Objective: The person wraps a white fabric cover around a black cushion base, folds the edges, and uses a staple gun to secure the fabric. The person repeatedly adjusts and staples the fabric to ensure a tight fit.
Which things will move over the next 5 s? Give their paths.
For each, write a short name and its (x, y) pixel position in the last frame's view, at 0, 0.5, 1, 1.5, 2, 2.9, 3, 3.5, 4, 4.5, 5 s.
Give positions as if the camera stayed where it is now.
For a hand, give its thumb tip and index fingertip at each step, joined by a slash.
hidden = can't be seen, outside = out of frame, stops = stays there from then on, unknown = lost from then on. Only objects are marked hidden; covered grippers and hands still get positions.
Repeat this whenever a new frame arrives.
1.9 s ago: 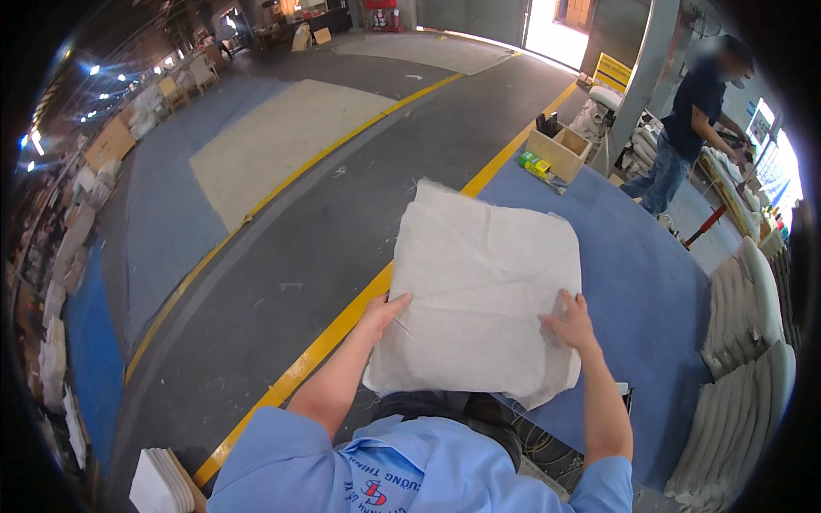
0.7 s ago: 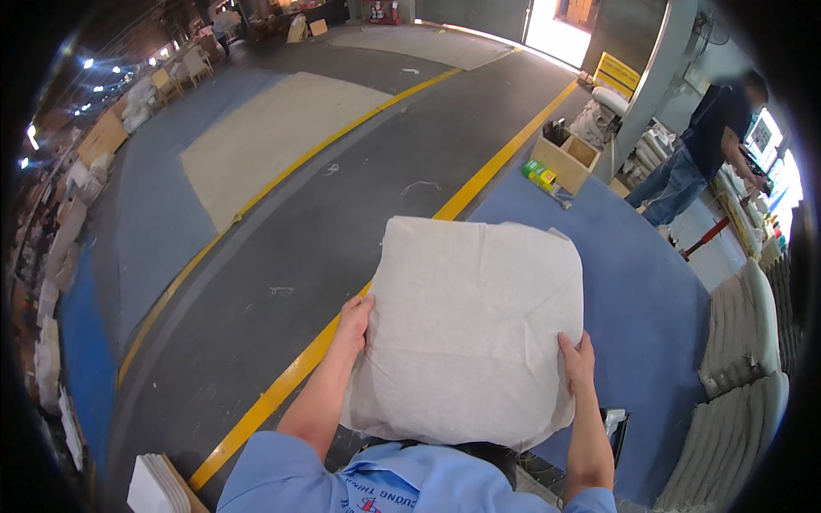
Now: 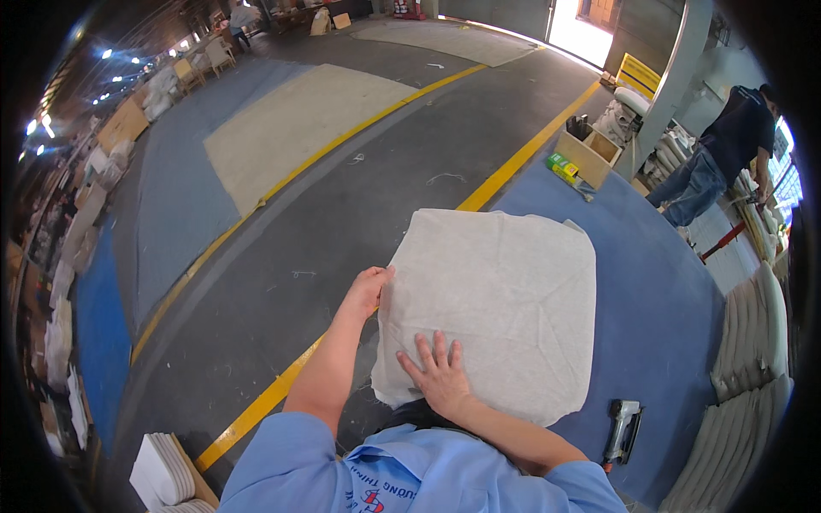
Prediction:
black-based seat cushion with white fabric cover: (488, 314) (485, 311) (484, 314) (477, 300) (481, 308) (490, 310) (487, 309) (482, 303) (492, 314) (488, 316) (483, 309)
left hand: (395, 267)/(394, 275) (395, 268)/(394, 274) (401, 281)/(399, 294) (401, 288)/(416, 297) (396, 281)/(403, 278) (399, 275)/(398, 290) (403, 277)/(402, 292) (416, 289)/(428, 306) (413, 291)/(424, 307) (405, 281)/(413, 296) (410, 280)/(422, 294)
right hand: (424, 381)/(401, 354) (421, 404)/(400, 371) (549, 325)/(568, 284) (422, 326)/(429, 277) (402, 307)/(409, 274) (476, 307)/(476, 261) (531, 299)/(540, 256) (474, 286)/(492, 241) (416, 277)/(430, 272) (518, 286)/(522, 251) (456, 388)/(459, 330)

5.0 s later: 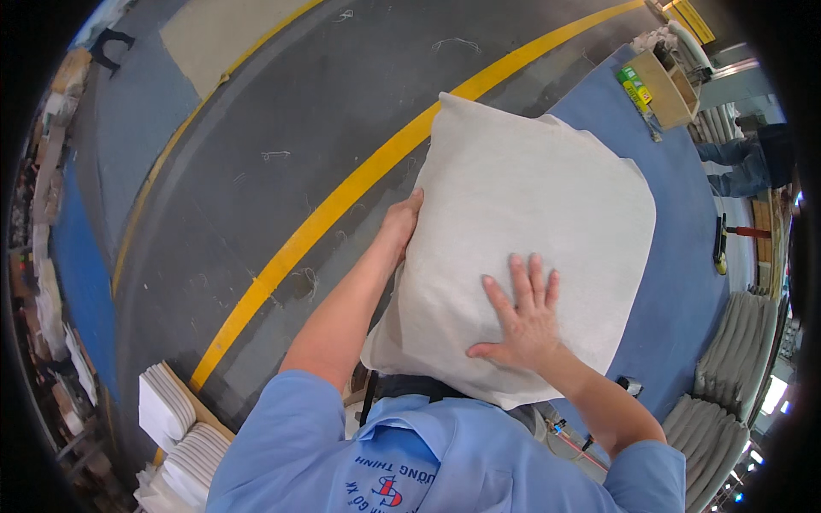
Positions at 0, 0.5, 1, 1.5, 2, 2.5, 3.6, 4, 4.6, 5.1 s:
black-based seat cushion with white fabric cover: (520, 250) (526, 251) (524, 258) (516, 243) (523, 251) (523, 257) (519, 251) (527, 251) (523, 234) (525, 230)
left hand: (420, 187)/(433, 204) (418, 189)/(426, 205) (410, 179)/(419, 196) (414, 191)/(428, 207) (413, 186)/(429, 199) (403, 219)/(401, 216) (395, 208)/(401, 216) (401, 210)/(403, 216) (407, 195)/(410, 202) (418, 199)/(425, 209)
right hand: (474, 352)/(488, 280) (405, 303)/(394, 261) (566, 297)/(595, 247) (445, 302)/(475, 228) (408, 261)/(424, 201) (402, 251)/(418, 197) (506, 245)/(547, 193) (415, 201)/(434, 163) (567, 319)/(596, 273) (465, 345)/(478, 265)

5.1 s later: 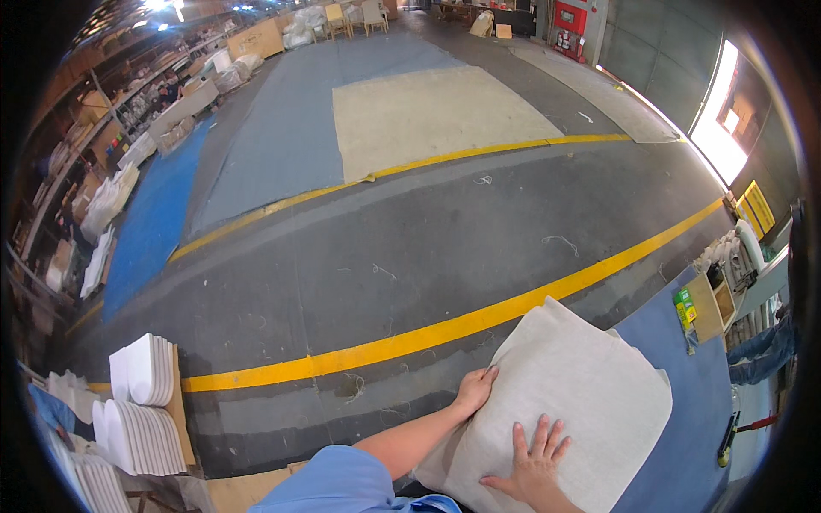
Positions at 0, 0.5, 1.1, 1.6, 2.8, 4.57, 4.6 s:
black-based seat cushion with white fabric cover: (564, 413) (563, 421) (547, 425) (539, 416) (605, 450) (593, 446) (590, 442)
left hand: (496, 366)/(495, 376) (491, 362)/(492, 369) (491, 357)/(491, 360) (487, 346)/(492, 354) outside/(541, 512) outside/(538, 504) (542, 512)/(537, 503)
right hand: (482, 484)/(521, 428) (460, 430)/(480, 393) (632, 450)/(626, 463) (617, 467)/(601, 476) outside outside outside

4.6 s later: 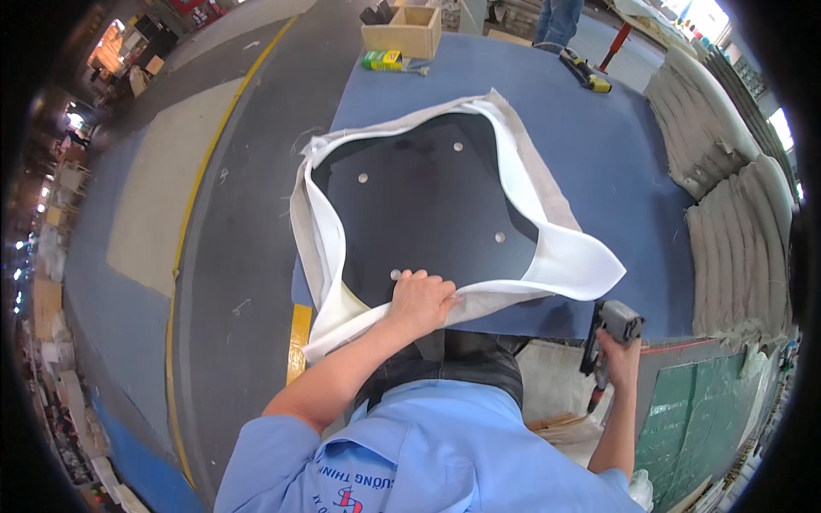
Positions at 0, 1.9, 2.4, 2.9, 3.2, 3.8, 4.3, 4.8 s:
black-based seat cushion with white fabric cover: (423, 215) (424, 220) (432, 231) (435, 237) (421, 217) (396, 197) (431, 239) (439, 243)
silver and black pneumatic staple gun: (613, 331) (624, 312) (617, 306) (609, 300) stops
left hand: (460, 299)/(447, 299) (309, 258)/(305, 252) (318, 246)/(315, 250) (316, 248)/(315, 258) (303, 211)/(309, 225) (308, 123)/(280, 140) (414, 253)/(380, 266) (411, 321)/(376, 343)
right hand: (603, 325)/(613, 309) (595, 288)/(614, 260) (568, 218)/(572, 189) (512, 216)/(531, 184) (502, 205)/(523, 181) (412, 282)/(412, 261) (577, 265)/(491, 250) (595, 248)/(523, 282)

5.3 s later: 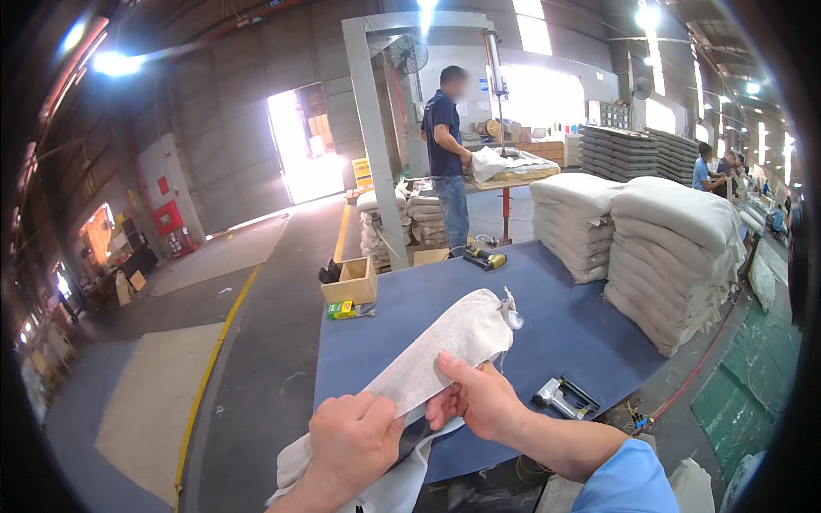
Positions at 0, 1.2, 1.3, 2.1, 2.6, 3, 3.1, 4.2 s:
black-based seat cushion with white fabric cover: (408, 398) (426, 399) (429, 403) (409, 408) (423, 393) (422, 374) (404, 367) (367, 372)
left hand: (398, 417)/(382, 424) (399, 464)/(385, 386) (404, 466)/(392, 385) (457, 300)/(450, 290) (480, 360)/(460, 278) (467, 370)/(454, 280) (429, 294)/(420, 264) (369, 276)/(395, 289)
right hand: (446, 345)/(424, 380) (442, 363)/(424, 405) (442, 364)/(427, 406) (411, 411)/(405, 381) (399, 446)/(390, 420) (403, 433)/(403, 400) (401, 421)/(402, 381) (371, 436)/(351, 413)

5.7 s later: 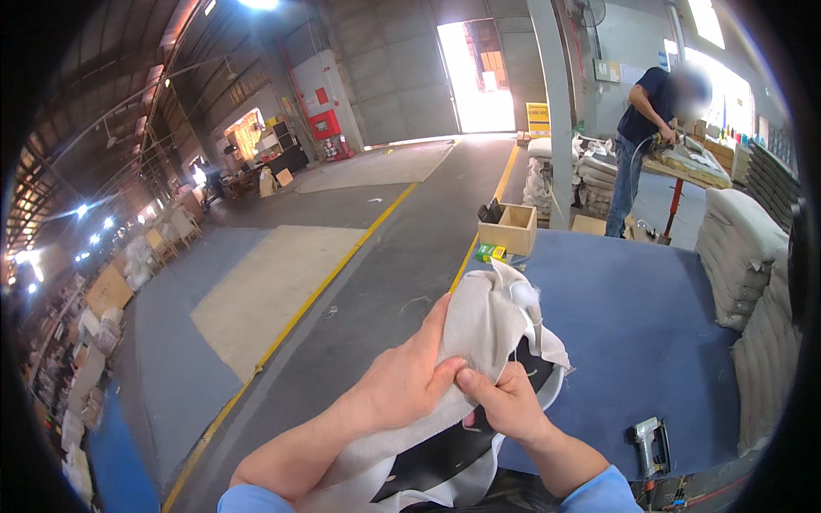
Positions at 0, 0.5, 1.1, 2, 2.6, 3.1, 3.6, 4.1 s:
black-based seat cushion with white fabric cover: (449, 391) (472, 416) (467, 455) (461, 449) (445, 445) (401, 441) (393, 443) (405, 435)
silver and black pneumatic staple gun: (650, 448) (650, 448) (650, 448) (650, 448) (650, 448) (647, 440) (647, 426) (575, 434)
left hand: (458, 361)/(438, 296) (470, 420)/(450, 337) (483, 379)/(540, 307) (465, 453)/(441, 372) (426, 459)/(401, 390) (385, 424)/(365, 367) (378, 419)/(363, 367) (406, 389)/(387, 340)
right hand: (464, 372)/(448, 379) (458, 438)/(458, 416) (440, 490)/(469, 443) (455, 461)/(454, 438) (431, 468)/(439, 464) (641, 434)/(654, 425) (640, 433)/(657, 420) (558, 450)/(585, 371)

